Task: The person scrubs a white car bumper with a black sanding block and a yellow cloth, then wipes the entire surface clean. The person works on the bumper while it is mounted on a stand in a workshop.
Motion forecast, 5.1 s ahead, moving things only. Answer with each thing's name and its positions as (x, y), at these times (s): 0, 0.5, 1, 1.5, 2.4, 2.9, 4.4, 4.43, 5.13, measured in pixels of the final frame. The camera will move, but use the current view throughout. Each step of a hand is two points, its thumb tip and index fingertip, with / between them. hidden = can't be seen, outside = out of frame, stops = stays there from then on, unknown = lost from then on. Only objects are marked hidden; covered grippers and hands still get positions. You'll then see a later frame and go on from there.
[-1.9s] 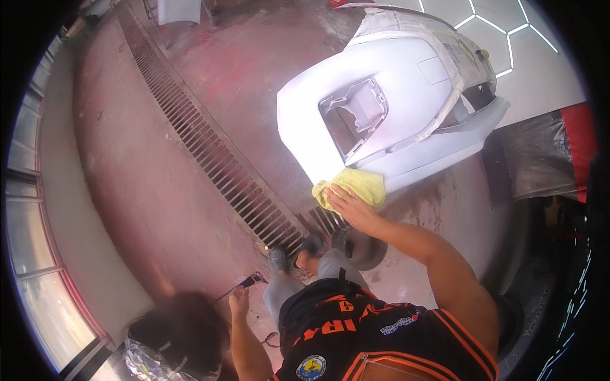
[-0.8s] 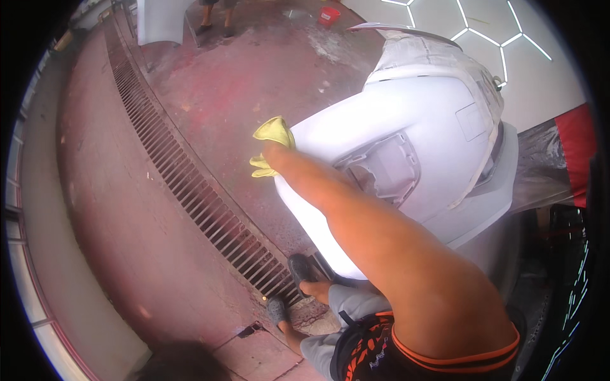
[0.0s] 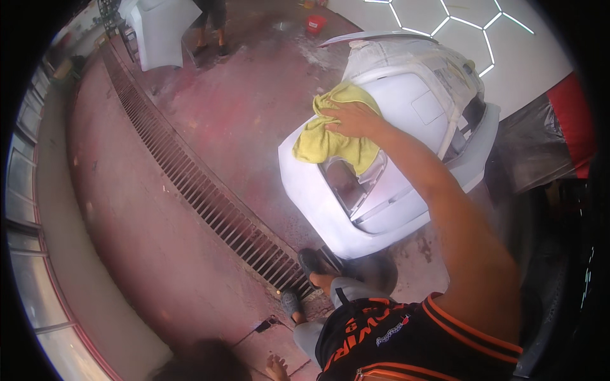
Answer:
yellow cloth: (337, 130) (330, 216) (406, 158) (373, 108) (403, 122) (356, 192) (426, 295) (427, 291) (415, 100)
left hand: (273, 355)/(272, 354) (278, 362)/(276, 361) (265, 349)/(263, 347) (257, 340)/(252, 337) (246, 336)/(245, 334) (232, 348)/(231, 346) (414, 225)/(405, 203) (418, 239)/(410, 215) (422, 117)/(410, 98)
right hand: (328, 129)/(323, 112) (329, 235)/(325, 233) (408, 160)/(402, 142) (359, 119)/(354, 99) (397, 126)/(412, 107) (339, 208)/(345, 185) (430, 297)/(430, 287) (433, 293)/(433, 283) (443, 276)/(438, 272)

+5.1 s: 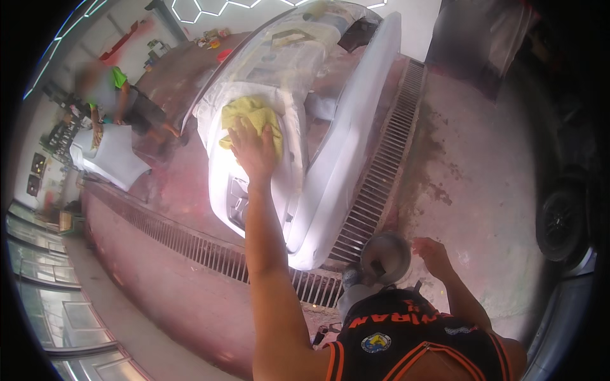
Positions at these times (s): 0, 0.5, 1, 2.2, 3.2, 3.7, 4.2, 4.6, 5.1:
yellow cloth: (251, 122) (271, 205) (350, 114) (372, 53) (390, 31) (392, 24) (399, 40) (375, 94) (339, 180)
left hand: (266, 130)/(249, 121) (266, 206)/(261, 205) (358, 114)/(344, 93) (393, 56)/(377, 38) (398, 39)/(382, 23) (403, 33)/(399, 25) (405, 46)/(403, 38) (383, 89)/(370, 89) (332, 165)/(327, 188)
right hand: (418, 247)/(414, 243) (433, 246)/(428, 239) (460, 235)/(457, 231) (468, 159)/(466, 158) (418, 115)/(416, 116) (434, 130)/(434, 132) (426, 113)/(424, 114) (414, 93)/(415, 94) (419, 84)/(419, 87)

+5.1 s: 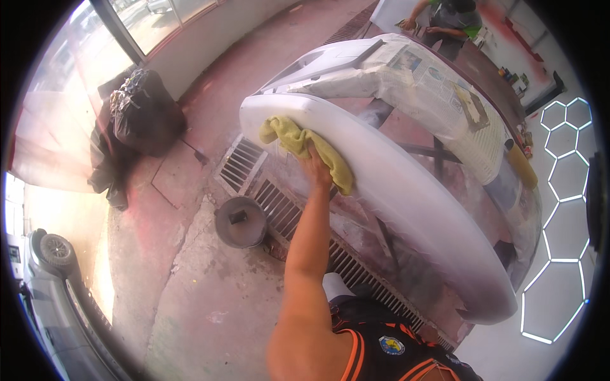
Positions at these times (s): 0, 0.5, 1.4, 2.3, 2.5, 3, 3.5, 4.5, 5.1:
yellow cloth: (305, 150) (272, 146) (444, 272) (499, 294) (473, 301) (468, 314) (458, 311) (505, 302) (484, 311)
left hand: (323, 147)/(298, 136) (259, 127)/(267, 122) (459, 271)/(445, 262) (499, 306)/(496, 286) (483, 302)/(470, 290) (468, 310)/(464, 301) (459, 309)/(455, 298) (501, 307)/(501, 308) (489, 305)/(486, 304)
right hand: (422, 330)/(419, 329) (423, 333)/(420, 334) (408, 362)/(407, 360) (430, 349)/(429, 346) (441, 349)/(440, 346) (446, 367)/(445, 367) (464, 341)/(461, 339) (474, 314)/(472, 311) (485, 304)/(484, 304)

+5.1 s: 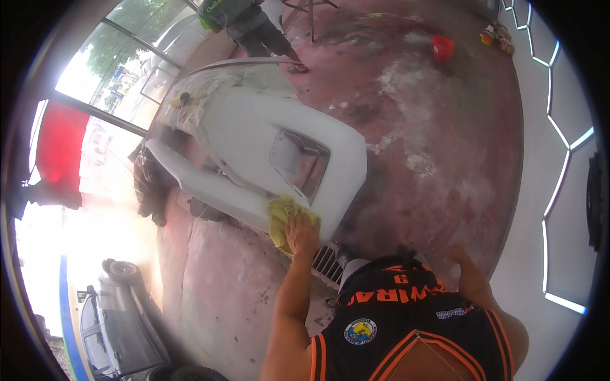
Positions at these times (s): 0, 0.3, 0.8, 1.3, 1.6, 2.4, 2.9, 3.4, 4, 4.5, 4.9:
yellow cloth: (287, 221) (332, 219) (351, 189) (258, 190) (315, 205) (265, 118) (257, 106) (235, 125) (282, 105) (262, 104) (289, 104)
left hand: (315, 217)/(307, 216) (316, 210)/(320, 209) (339, 181)/(343, 174) (245, 219)/(242, 222) (252, 210)/(233, 215) (259, 208)/(231, 212) (260, 206)/(233, 211) (260, 208)/(233, 212) (259, 211)/(233, 215) (253, 213)/(232, 217) (250, 211)/(231, 216)
right hand: (452, 247)/(451, 247) (440, 234)/(439, 233) (364, 187)/(354, 175) (277, 213)/(265, 198) (322, 209)/(317, 196) (263, 149)/(260, 132) (253, 135)/(245, 119) (230, 158)/(221, 145) (267, 120)/(271, 101) (254, 121)/(255, 101) (274, 123)/(277, 103)

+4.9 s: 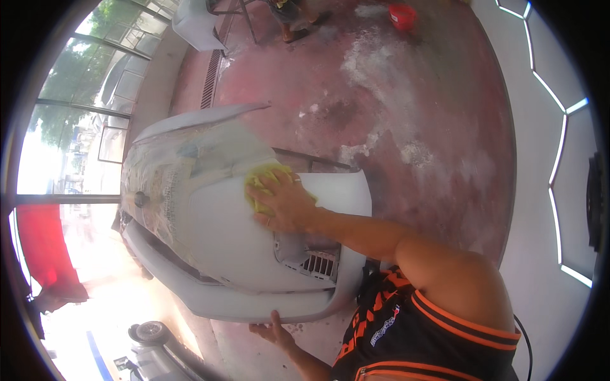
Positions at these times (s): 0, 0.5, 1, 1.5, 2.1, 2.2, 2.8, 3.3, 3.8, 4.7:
yellow cloth: (268, 184) (355, 189) (339, 207) (304, 188) (353, 192) (357, 205) (362, 230) (349, 281) (360, 199) (324, 303)
left hand: (273, 311)/(254, 315) (263, 321)/(247, 329) (318, 255)/(319, 253) (335, 246)/(332, 254) (329, 251)/(327, 251) (326, 258)/(322, 255) (292, 333)/(286, 323) (267, 330)/(273, 321) (274, 322)/(283, 313) (289, 348)/(298, 342)
right hand: (259, 216)/(252, 188) (346, 185)/(347, 172) (332, 230)/(329, 209) (286, 199)/(280, 181) (351, 175)/(347, 176) (356, 180)/(349, 182) (369, 223)/(358, 224) (344, 288)/(346, 272) (361, 188)/(361, 185) (314, 312)/(314, 304)

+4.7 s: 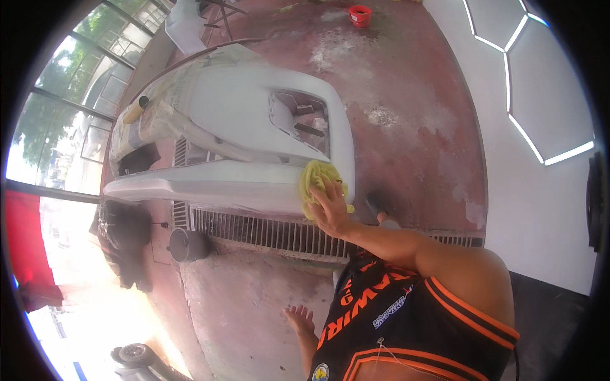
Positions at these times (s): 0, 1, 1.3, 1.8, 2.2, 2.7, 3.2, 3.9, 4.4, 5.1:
yellow cloth: (320, 186) (332, 207) (234, 213) (220, 216) (260, 216) (201, 221) (231, 209) (177, 200) (158, 203) hidden
left hand: (283, 309)/(293, 306) (315, 213)/(321, 200) (230, 218)/(232, 205) (224, 215)/(226, 213) (262, 224)/(258, 222) (200, 221)/(203, 219) (227, 211)/(228, 205) (168, 199)/(175, 188) (155, 201)/(162, 194) (145, 187)/(150, 184)
right hand: (310, 205)/(309, 187) (406, 190)/(405, 186) (429, 174)/(429, 173) (402, 167)/(403, 168) (406, 174)/(406, 174) (400, 178)/(399, 178) (386, 198)/(387, 194) (368, 98)/(371, 88) (176, 90)/(159, 88) (158, 105)/(146, 97)

